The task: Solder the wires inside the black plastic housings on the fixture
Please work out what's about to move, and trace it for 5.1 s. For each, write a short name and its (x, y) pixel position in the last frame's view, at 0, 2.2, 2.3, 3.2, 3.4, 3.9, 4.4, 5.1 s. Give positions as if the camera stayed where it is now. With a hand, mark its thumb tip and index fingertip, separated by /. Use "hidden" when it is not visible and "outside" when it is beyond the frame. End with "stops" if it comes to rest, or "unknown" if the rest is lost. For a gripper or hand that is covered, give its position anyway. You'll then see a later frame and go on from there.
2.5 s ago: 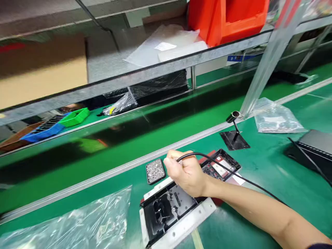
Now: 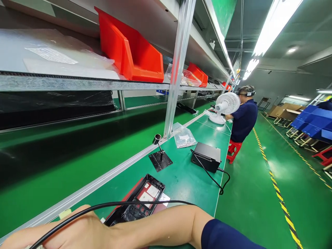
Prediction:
yellow-handled soldering iron: hidden (89, 232) (92, 234) (102, 218) (102, 217) (102, 219) (99, 223) (95, 225)

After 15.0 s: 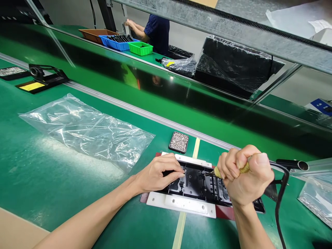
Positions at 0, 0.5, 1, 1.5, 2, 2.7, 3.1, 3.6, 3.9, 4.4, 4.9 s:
right hand: (257, 150)/(241, 168) (256, 149)/(240, 169) (254, 149)/(240, 169) (255, 151)/(240, 170) (254, 150)/(240, 170) (252, 151)/(239, 170) stops

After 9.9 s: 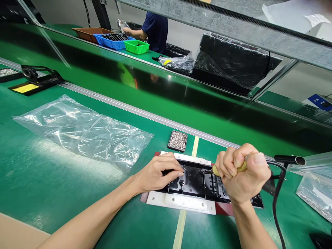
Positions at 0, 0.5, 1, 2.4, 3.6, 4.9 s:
right hand: (252, 150)/(239, 167) (251, 149)/(240, 167) (252, 148)/(239, 166) (252, 146)/(240, 166) (248, 147)/(239, 166) (250, 153)/(245, 173)

